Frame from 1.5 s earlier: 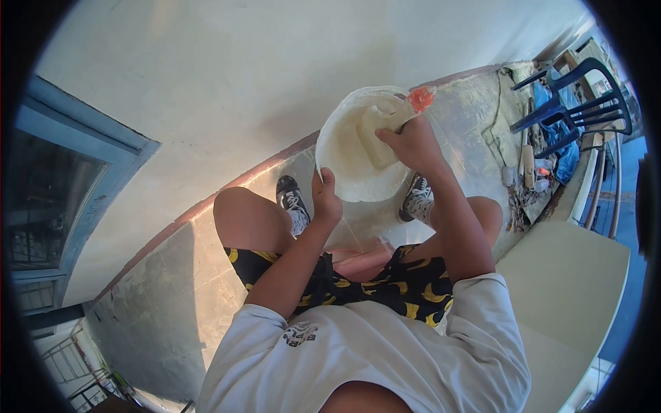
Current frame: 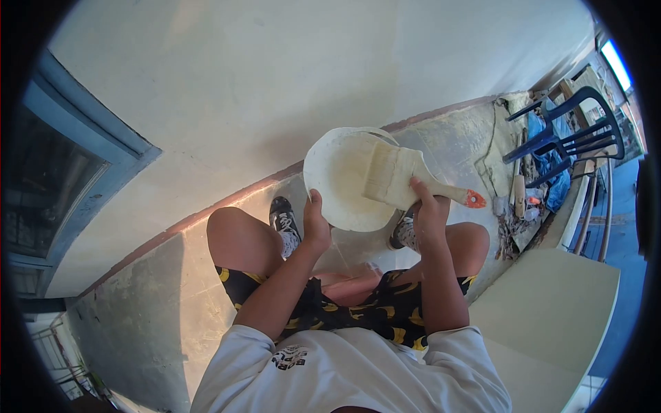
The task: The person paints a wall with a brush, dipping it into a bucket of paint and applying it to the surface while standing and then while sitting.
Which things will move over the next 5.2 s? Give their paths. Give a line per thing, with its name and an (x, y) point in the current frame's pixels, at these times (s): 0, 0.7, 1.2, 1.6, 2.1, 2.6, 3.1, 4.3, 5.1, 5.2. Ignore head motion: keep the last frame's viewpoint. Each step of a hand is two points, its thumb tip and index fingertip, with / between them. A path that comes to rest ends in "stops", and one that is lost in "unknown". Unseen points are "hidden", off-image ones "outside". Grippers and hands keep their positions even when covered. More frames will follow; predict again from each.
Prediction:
white plastic paint bucket: (353, 179) (369, 189) (390, 187) (407, 186) (423, 206) (417, 210) (373, 184) (358, 170) stops
wide paintbrush with orange handle tip: (411, 182) (428, 199) (465, 205) (475, 211) (469, 229) (480, 235) (425, 188) (419, 154) (424, 158) (425, 158)
left hand: (311, 188)/(325, 181) (334, 191)/(347, 189) unknown
right hand: (415, 179)/(413, 171) (429, 201)/(431, 188) (464, 211)/(464, 200) (476, 212)/(474, 201) (469, 231)/(470, 217) (481, 243)/(485, 229) (427, 190)/(427, 181) (426, 153)/(423, 143) unknown

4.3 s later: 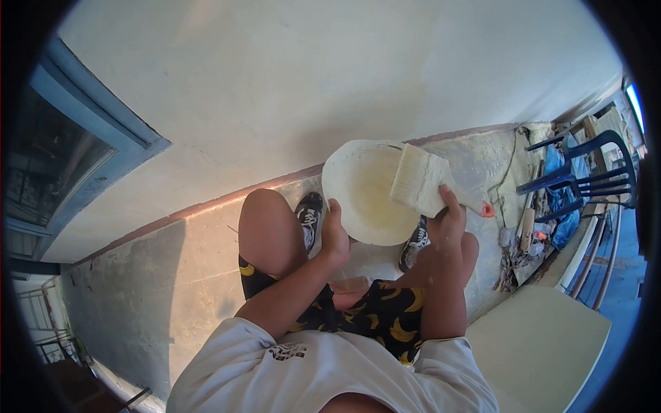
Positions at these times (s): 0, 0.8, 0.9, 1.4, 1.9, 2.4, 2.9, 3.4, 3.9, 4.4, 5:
white plastic paint bucket: (372, 192) (373, 195) (373, 195) (373, 196) (372, 196) (375, 197) (378, 200) (379, 201) (386, 203) (393, 205) (402, 208)
wide paintbrush with orange handle tip: (436, 186) (441, 190) (441, 191) (440, 191) (441, 191) (441, 195) (444, 199) (445, 202) (445, 220) (446, 227) (462, 230)

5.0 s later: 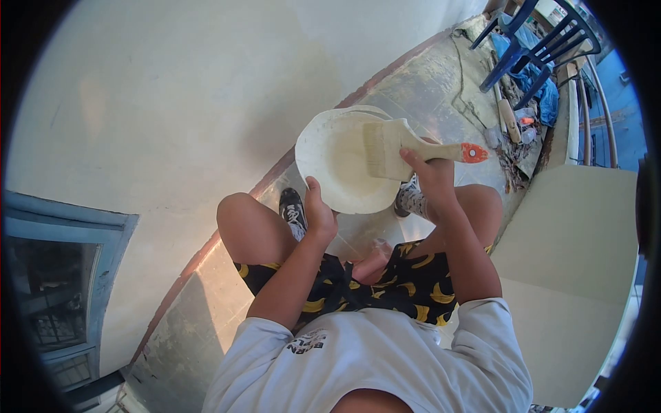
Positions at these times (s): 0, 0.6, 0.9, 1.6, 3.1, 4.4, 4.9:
white plastic paint bucket: (348, 161) (349, 153) (346, 153) (342, 152) (329, 164) (324, 170) (316, 166)
wide paintbrush with orange handle tip: (409, 150) (365, 131) (359, 132) (370, 133) (378, 166) (377, 95) (366, 91)
left hand: (307, 177)/(325, 168) (313, 183)/(322, 168) (312, 185)/(322, 168) (306, 177)/(316, 163) (291, 181)/(308, 174) (287, 181)/(299, 179) (281, 175)/(295, 174)
right hand: (404, 151)/(403, 145) (357, 136)/(373, 138) (353, 137)/(371, 140) (359, 142)/(364, 129) (373, 176)/(377, 165) (377, 92)/(385, 89) (366, 85)/(376, 83)

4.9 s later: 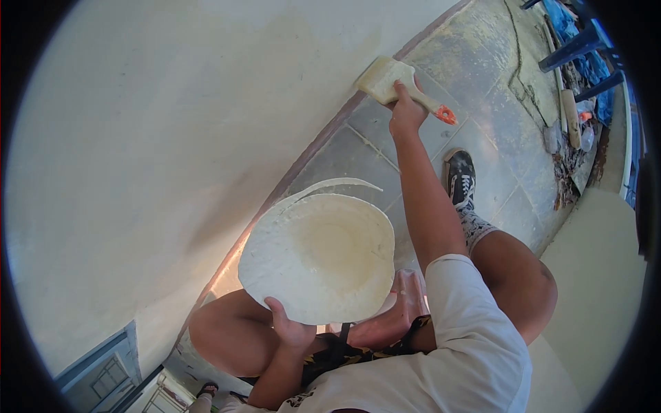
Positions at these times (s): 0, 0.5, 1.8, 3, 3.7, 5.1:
wide paintbrush with orange handle tip: (398, 86) (391, 84) (409, 86) (381, 90) (394, 81) (404, 91)
right hand: (399, 78)/(414, 70) (393, 74)/(410, 65) (406, 83)/(423, 76) (382, 87)/(399, 80) (391, 77)/(407, 70) (404, 89)/(423, 83)

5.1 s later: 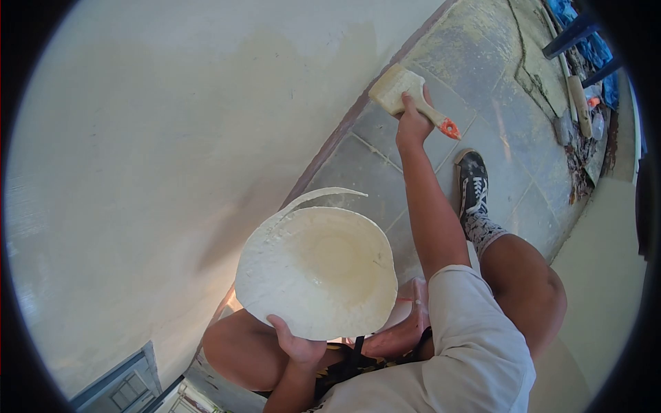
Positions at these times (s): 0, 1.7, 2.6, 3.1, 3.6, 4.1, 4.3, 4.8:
white plastic paint bucket: hidden (315, 271) (317, 270) (317, 271) (320, 273) (327, 278) (331, 298) (324, 341)
wide paintbrush with orange handle tip: (407, 95) (421, 76) (418, 79) (411, 69) (425, 76) (517, 87) (442, 373) (332, 390)
right hand: (406, 93)/(426, 84) (417, 71)/(433, 64) (414, 74)/(430, 68) (405, 65)/(421, 57) (424, 72)/(441, 67) (547, 103)/(540, 35) (443, 410)/(483, 313) (326, 396)/(305, 370)

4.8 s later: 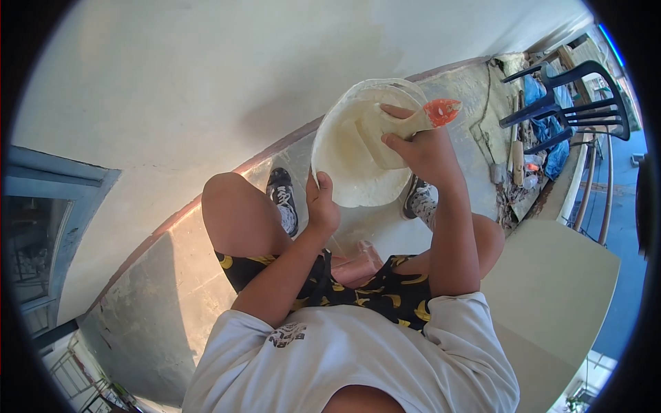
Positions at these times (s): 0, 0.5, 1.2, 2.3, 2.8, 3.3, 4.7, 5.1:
white plastic paint bucket: (365, 145) (360, 153) (344, 158) (330, 159) (329, 152) (330, 157) (326, 161) (309, 186)
wide paintbrush with orange handle tip: (396, 129) (377, 133) (379, 178) (395, 161) (394, 160) (409, 70) (407, 45) (387, 84)
left hand: (317, 170)/(328, 154) (318, 184)/(321, 157) (297, 175)/(314, 162) (291, 171)/(307, 163) (290, 165)/(306, 157) (287, 172)/(302, 164) (282, 176)/(300, 170) (266, 207)/(287, 194)
right hand: (389, 137)/(388, 109) (370, 141)/(368, 114) (374, 189)/(380, 158) (390, 162)/(407, 139) (390, 162)/(400, 140) (412, 63)/(424, 63) (414, 37)/(429, 39) (387, 78)/(402, 76)

